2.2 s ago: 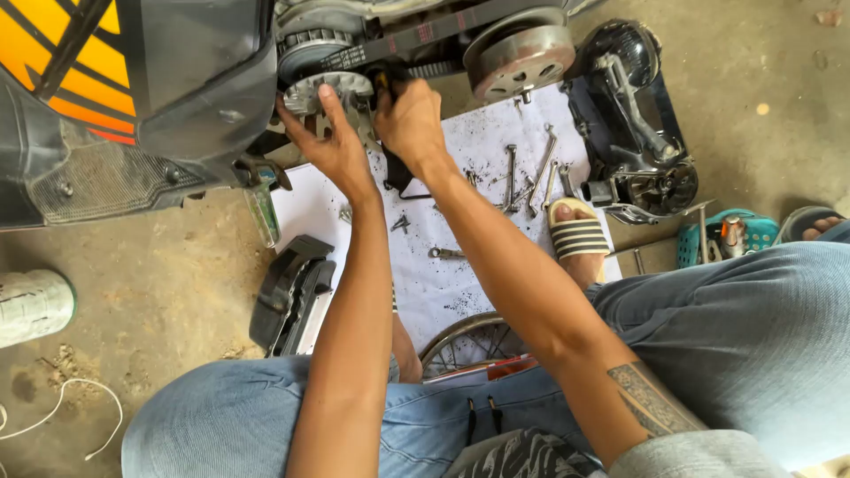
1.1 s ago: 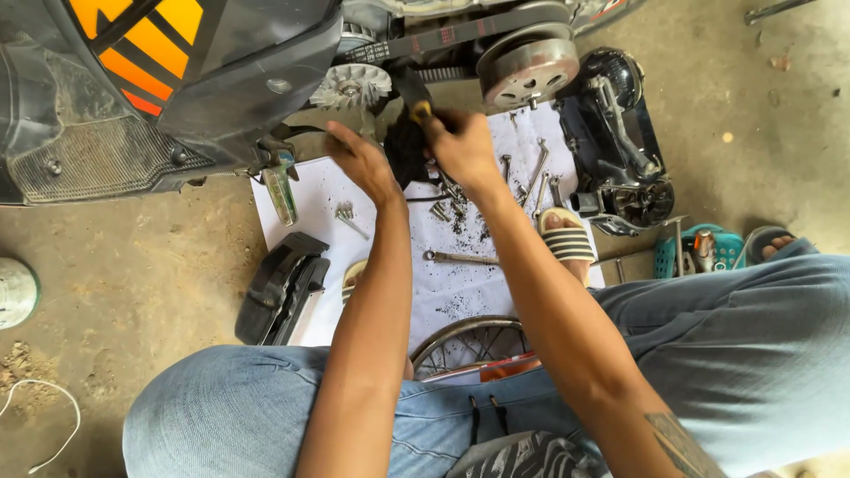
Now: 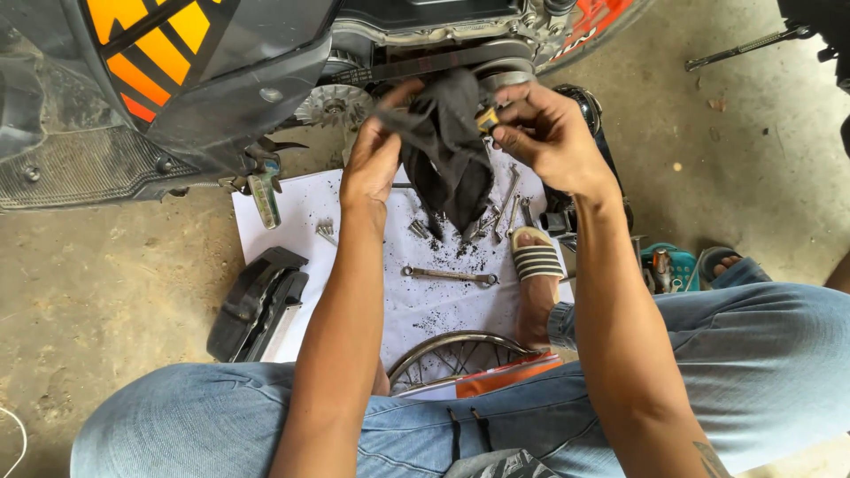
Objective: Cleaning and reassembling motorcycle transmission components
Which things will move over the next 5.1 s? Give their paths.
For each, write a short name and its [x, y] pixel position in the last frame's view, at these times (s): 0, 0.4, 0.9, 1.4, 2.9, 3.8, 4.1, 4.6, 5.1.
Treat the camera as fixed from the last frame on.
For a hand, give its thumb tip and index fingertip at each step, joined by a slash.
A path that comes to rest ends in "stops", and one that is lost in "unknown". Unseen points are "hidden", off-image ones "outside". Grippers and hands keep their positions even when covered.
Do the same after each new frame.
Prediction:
black cleaning rag: [448, 143] [433, 125] [420, 135] [402, 145] [401, 128] [378, 134] [364, 128] [356, 104] [342, 81]
scraper with black and yellow handle: [489, 119] [472, 126] [451, 133] [417, 155] [441, 100] [401, 153] [389, 131] [363, 76] [349, 66]
left hand: [411, 121]/[412, 121] [421, 124]/[410, 108] [409, 103]/[411, 88] [400, 131]/[394, 118] [383, 117]/[360, 127] [384, 122]/[382, 131] [360, 104]/[355, 106] [340, 88]/[334, 118] [349, 100]/[327, 68]
right hand: [494, 137]/[495, 104] [480, 142]/[477, 120] [456, 150]/[455, 123] [411, 174]/[417, 144] [411, 90]/[413, 107] [409, 180]/[413, 174] [398, 147]/[398, 145] [377, 103]/[371, 71] [364, 103]/[362, 74]

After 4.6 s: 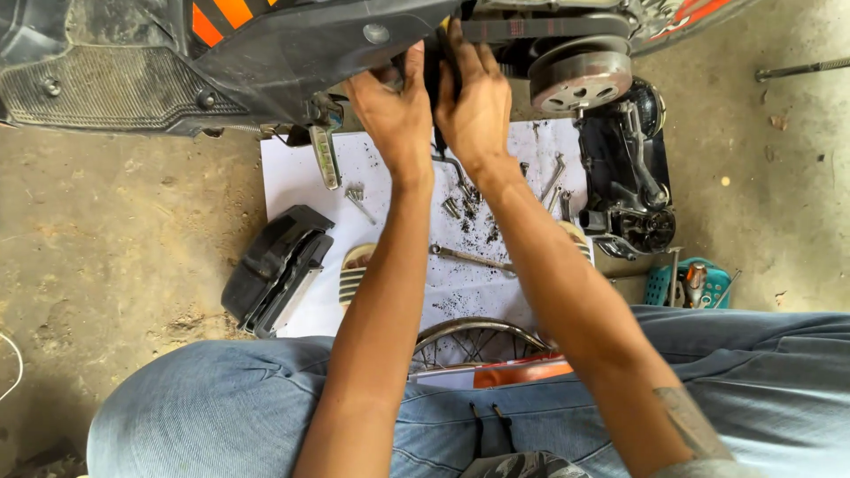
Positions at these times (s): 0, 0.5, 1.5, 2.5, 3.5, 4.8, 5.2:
black cleaning rag: [433, 64] [417, 35] [435, 70] [424, 123] [440, 113] [432, 77] [438, 75]
scraper with black and yellow handle: [448, 33] [435, 19] hidden [465, 166] [434, 136] [460, 62] [463, 66]
left hand: [422, 43]/[405, 76] [414, 58]/[399, 18] [432, 64]/[399, 37] [450, 151]/[425, 125] [427, 103]/[429, 100] [402, 43]/[322, 24] [401, 47]/[326, 40]

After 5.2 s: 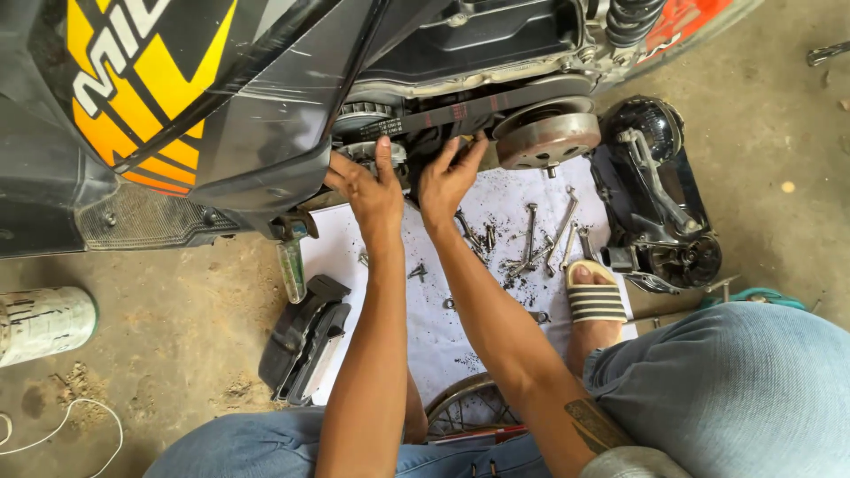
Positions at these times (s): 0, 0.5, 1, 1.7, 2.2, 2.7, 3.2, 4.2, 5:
black cleaning rag: [422, 153] [418, 176] [417, 162] [419, 162] [412, 165] [419, 156] [414, 167] [405, 156] [438, 163]
left hand: [382, 139]/[320, 145] [370, 138]/[302, 142] [371, 138]/[313, 140] [377, 138]/[327, 142] [375, 134]/[319, 137] [371, 143]/[310, 146] [369, 145]/[309, 148] [370, 137]/[306, 139] [371, 129]/[302, 130]
right hand: [451, 135]/[464, 122] [439, 152]/[430, 146] [416, 148]/[429, 153] [427, 142]/[430, 143] [424, 150]/[432, 158] [460, 135]/[433, 153] [463, 132]/[428, 150] [424, 146]/[413, 171] [451, 146]/[447, 161]

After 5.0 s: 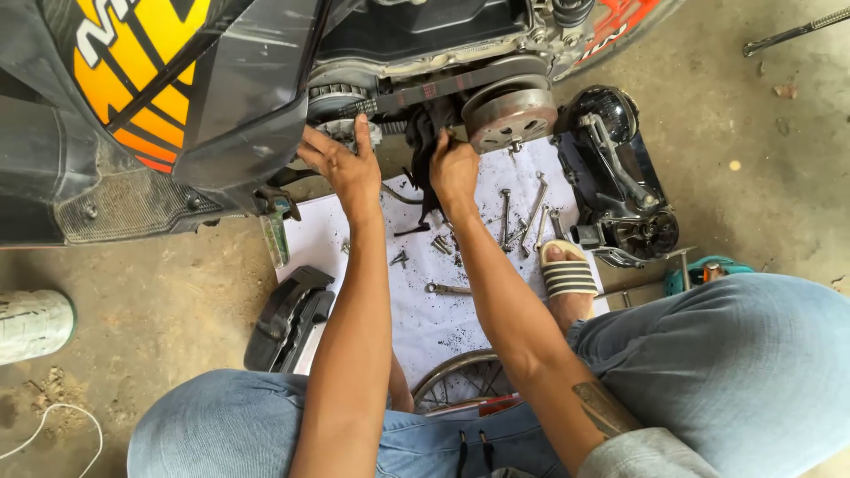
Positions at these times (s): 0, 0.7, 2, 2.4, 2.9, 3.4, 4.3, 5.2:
black cleaning rag: [425, 149] [423, 176] [440, 137] [433, 131] [436, 112] [421, 118] stops
scraper with black and yellow handle: hidden hidden [416, 190] [444, 120] [480, 185] hidden hidden hidden
left hand: [361, 116]/[295, 117] [373, 147]/[306, 153] [385, 154]/[375, 157] [360, 142]/[309, 149] [363, 127]/[314, 133] [359, 129]/[313, 131] [358, 131]/[320, 132] [358, 125]/[310, 130]
right hand: [437, 131]/[434, 147] [430, 189]/[432, 193] [430, 146]/[444, 145] [429, 114]/[456, 105] [422, 134]/[422, 97] [415, 119]/[417, 93] [416, 153]/[405, 109] [410, 121]/[427, 97]

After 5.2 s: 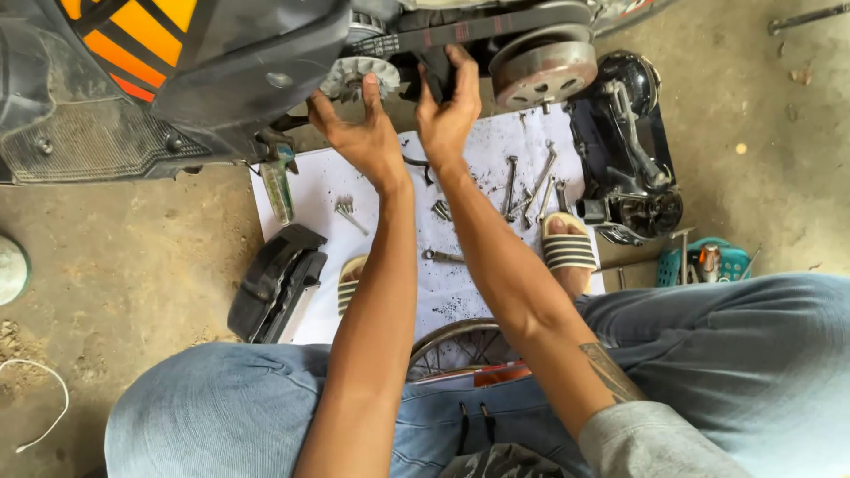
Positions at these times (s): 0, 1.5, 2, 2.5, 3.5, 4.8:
black cleaning rag: [434, 73] [435, 81] [428, 102] [436, 131] [485, 161] [481, 71]
scraper with black and yellow handle: hidden hidden [430, 115] [450, 111] [506, 156] hidden
left hand: [371, 76]/[311, 77] [386, 66]/[310, 74] [396, 62]/[318, 79] [359, 93]/[319, 115] [467, 113]/[459, 116] [429, 102]/[448, 104]
right hand: [427, 78]/[451, 51] [431, 82]/[441, 75] [454, 60]/[452, 71] [462, 71]/[466, 82] [515, 168]/[548, 155] [483, 86]/[501, 77]

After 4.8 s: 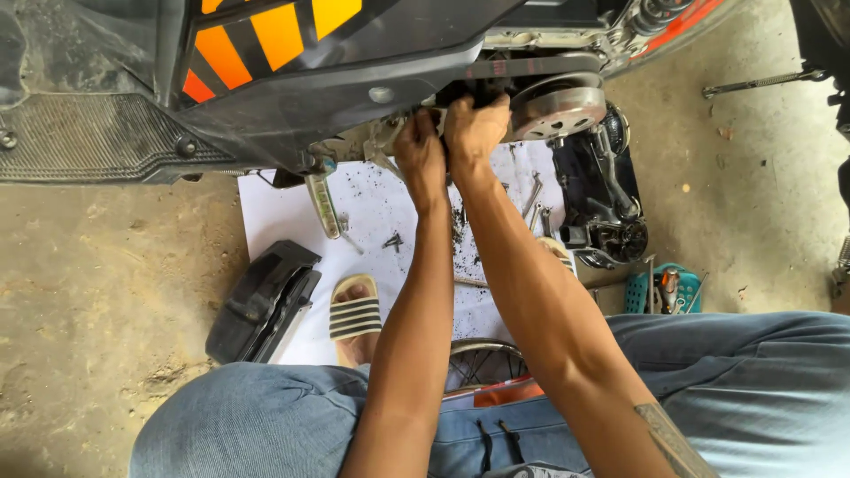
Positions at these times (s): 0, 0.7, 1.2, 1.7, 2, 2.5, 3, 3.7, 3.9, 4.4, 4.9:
black cleaning rag: [467, 93] [480, 152] [479, 153] [469, 156] [468, 141] [460, 142] [456, 154] [459, 163] [476, 171] [465, 194] [470, 194]
left hand: [422, 117]/[437, 120] [345, 149]/[367, 140] [412, 151]/[421, 153] [467, 145]/[459, 139] [460, 147]/[453, 133] [449, 149]/[433, 141] [422, 165]/[417, 163] [413, 162]/[408, 160] [422, 159]/[417, 158] [451, 149]/[450, 155] [435, 164]/[434, 157]
right hand: [469, 107]/[485, 101] [471, 167]/[500, 159] [465, 179]/[486, 165] [450, 190]/[482, 154] [448, 166]/[480, 133] [441, 166]/[472, 140] [441, 168]/[473, 143] [452, 176]/[465, 150] [469, 209]/[483, 176] [468, 231]/[490, 199] [486, 228]/[494, 204]

